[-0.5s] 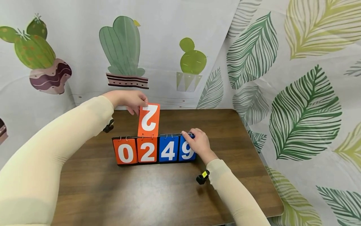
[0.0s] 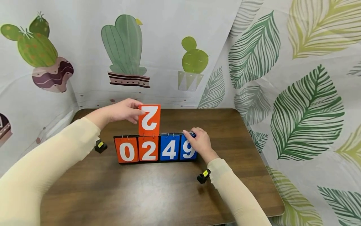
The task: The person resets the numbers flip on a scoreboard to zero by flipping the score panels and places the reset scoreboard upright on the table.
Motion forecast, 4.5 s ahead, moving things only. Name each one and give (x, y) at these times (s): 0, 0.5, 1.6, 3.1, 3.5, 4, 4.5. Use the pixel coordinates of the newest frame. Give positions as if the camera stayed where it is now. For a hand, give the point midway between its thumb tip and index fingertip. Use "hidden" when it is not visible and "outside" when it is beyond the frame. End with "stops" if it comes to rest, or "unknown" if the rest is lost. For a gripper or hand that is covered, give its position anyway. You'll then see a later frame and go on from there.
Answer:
orange flip card with 2 and 1 faces: (149, 119) (149, 128) (149, 152) (149, 149) stops
left hand: (143, 113) (139, 133) (141, 157) (153, 123) (154, 129) (152, 127) (149, 122)

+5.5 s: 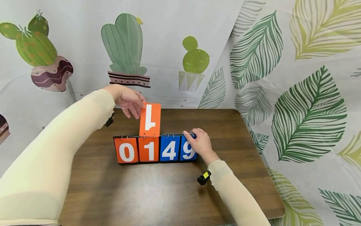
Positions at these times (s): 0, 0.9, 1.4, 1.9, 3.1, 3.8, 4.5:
orange flip card with 1 and 0 faces: (150, 119) (148, 125) (148, 143) (147, 155) (149, 150) stops
left hand: (142, 108) (136, 127) (139, 144) (141, 158) (143, 158) (123, 128) (120, 133)

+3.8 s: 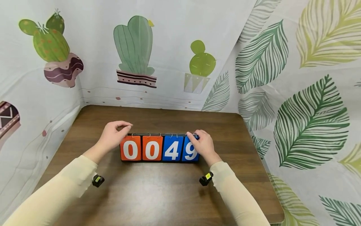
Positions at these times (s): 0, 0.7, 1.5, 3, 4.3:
left hand: (129, 126) (125, 131) stops

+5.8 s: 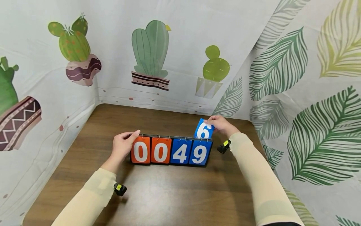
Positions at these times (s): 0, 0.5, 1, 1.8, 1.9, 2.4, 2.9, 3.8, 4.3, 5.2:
blue flip card with 9 and 8 faces: (204, 129) (205, 125) (204, 124) (201, 142) (201, 144) (203, 153) (202, 157) (201, 152) stops
right hand: (201, 122) (202, 114) (202, 113) (199, 145) (198, 149) (198, 164) (196, 172) (195, 168) (212, 132) (195, 136)

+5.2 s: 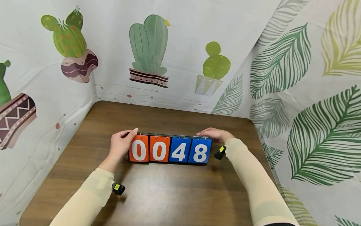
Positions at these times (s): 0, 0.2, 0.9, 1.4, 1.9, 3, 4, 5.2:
blue flip card with 8 and 7 faces: hidden hidden hidden hidden hidden (201, 131) (203, 123) (207, 133)
right hand: (194, 135) (194, 136) (194, 136) (196, 138) (195, 139) (200, 128) (206, 113) (209, 132)

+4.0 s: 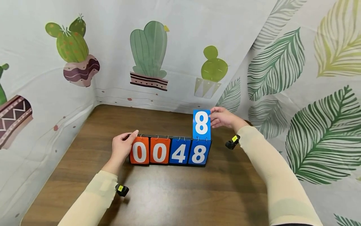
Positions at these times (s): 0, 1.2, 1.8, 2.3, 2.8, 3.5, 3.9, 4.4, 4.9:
blue flip card with 8 and 7 faces: (202, 124) (206, 134) (201, 145) (202, 154) (199, 153) stops
right hand: (205, 115) (208, 133) (203, 151) (197, 162) (193, 167) (196, 152) (206, 127) (198, 136) (195, 139)

